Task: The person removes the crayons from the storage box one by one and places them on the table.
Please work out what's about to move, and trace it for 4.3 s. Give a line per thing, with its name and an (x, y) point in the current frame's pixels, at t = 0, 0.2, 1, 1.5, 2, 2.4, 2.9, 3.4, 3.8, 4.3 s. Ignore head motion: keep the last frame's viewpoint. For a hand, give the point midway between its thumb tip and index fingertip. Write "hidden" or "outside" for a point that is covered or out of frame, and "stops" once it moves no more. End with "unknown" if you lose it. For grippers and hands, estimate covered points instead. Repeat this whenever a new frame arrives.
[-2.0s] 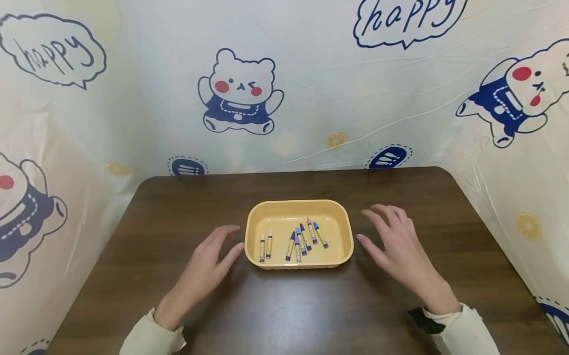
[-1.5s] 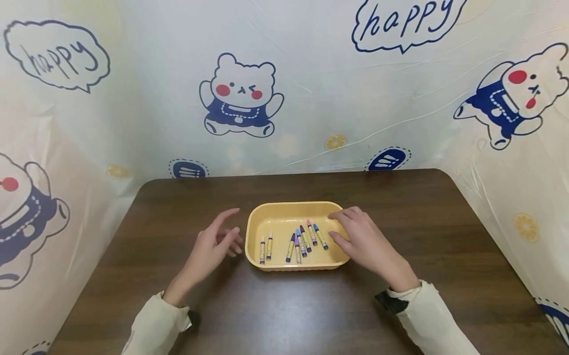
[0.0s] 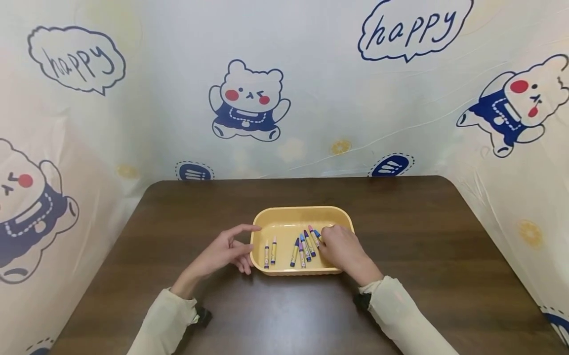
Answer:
yellow plastic storage box: (303, 241) (303, 241) (303, 242) (302, 245) (293, 251) (293, 252) (295, 251) (299, 250) stops
blue crayon: (321, 239) (321, 239) (319, 237) (337, 222) (366, 233) (372, 250) (374, 251) (373, 251) (372, 251) hidden
left hand: (247, 239) (248, 240) (249, 241) (246, 248) (237, 255) (236, 254) (237, 254) (240, 253) (242, 251) (244, 249)
right hand: (316, 245) (317, 246) (314, 242) (329, 227) (356, 236) (364, 253) (367, 254) (368, 255) (367, 248) (355, 232)

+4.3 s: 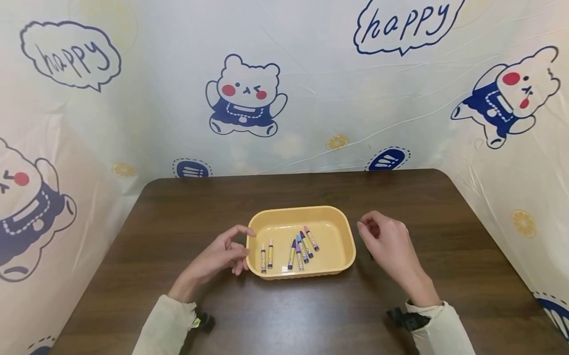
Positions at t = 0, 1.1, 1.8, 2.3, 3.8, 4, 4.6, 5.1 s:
pink crayon: (311, 238) (311, 238) (315, 238) (315, 236) (329, 212) (332, 209) (342, 205) (381, 226)
right hand: (353, 224) (308, 232) (309, 243) (309, 239) (321, 214) (325, 211) (335, 209) (372, 229)

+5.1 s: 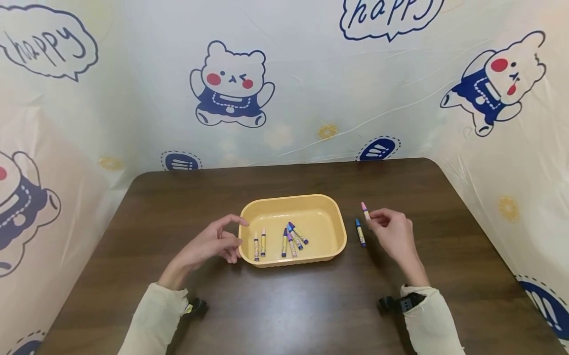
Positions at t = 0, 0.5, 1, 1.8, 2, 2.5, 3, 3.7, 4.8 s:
pink crayon: (367, 216) (367, 231) stops
right hand: (360, 219) (360, 231) (359, 233) (358, 235) (358, 235) (353, 218) (315, 209) (289, 223) (290, 235)

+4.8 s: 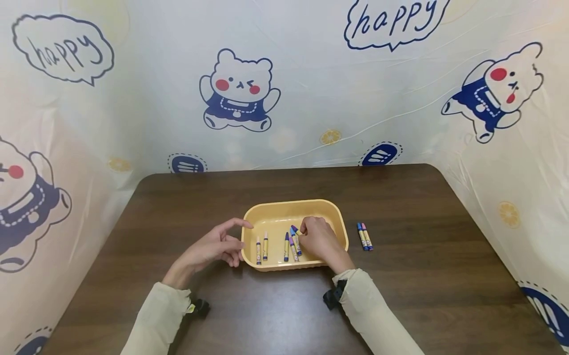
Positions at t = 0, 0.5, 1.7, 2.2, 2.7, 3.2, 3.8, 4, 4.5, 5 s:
dark purple crayon: (300, 235) (300, 229) (349, 210) (375, 231) (371, 236) stops
right hand: (293, 237) (293, 233) (340, 211) (367, 230) (365, 232) (366, 232) (363, 236) (364, 236) (369, 232) (355, 214)

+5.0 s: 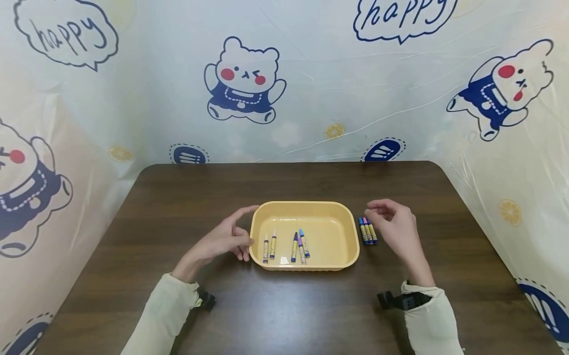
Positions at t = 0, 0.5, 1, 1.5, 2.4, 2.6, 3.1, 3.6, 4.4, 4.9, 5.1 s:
light blue crayon: (304, 243) (304, 243) (307, 243) (320, 237) (321, 231) (321, 229) (338, 218) (376, 207) (388, 224) (378, 229) (377, 228)
right hand: (359, 209) (311, 225) (298, 242) (312, 241) (312, 233) (313, 231) (328, 219) (367, 207) (380, 223) (367, 230) (362, 231)

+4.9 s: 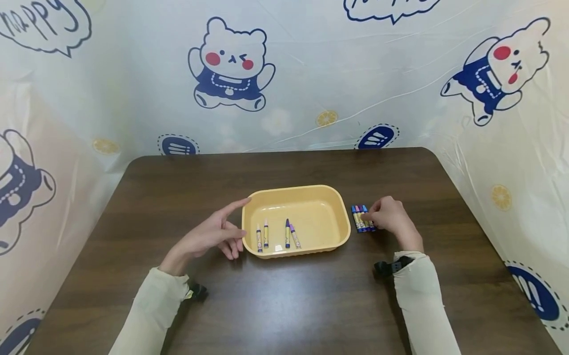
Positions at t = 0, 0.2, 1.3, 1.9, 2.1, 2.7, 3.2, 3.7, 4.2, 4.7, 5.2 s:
lilac crayon: (295, 236) (295, 236) (295, 236) (292, 235) (295, 234) (296, 232) (296, 230) (300, 224) (347, 211) (376, 215) (372, 218)
right hand: (359, 219) (354, 220) (295, 222) (286, 235) (289, 235) (289, 234) (287, 229) (293, 221) (340, 207) (371, 211) (367, 215)

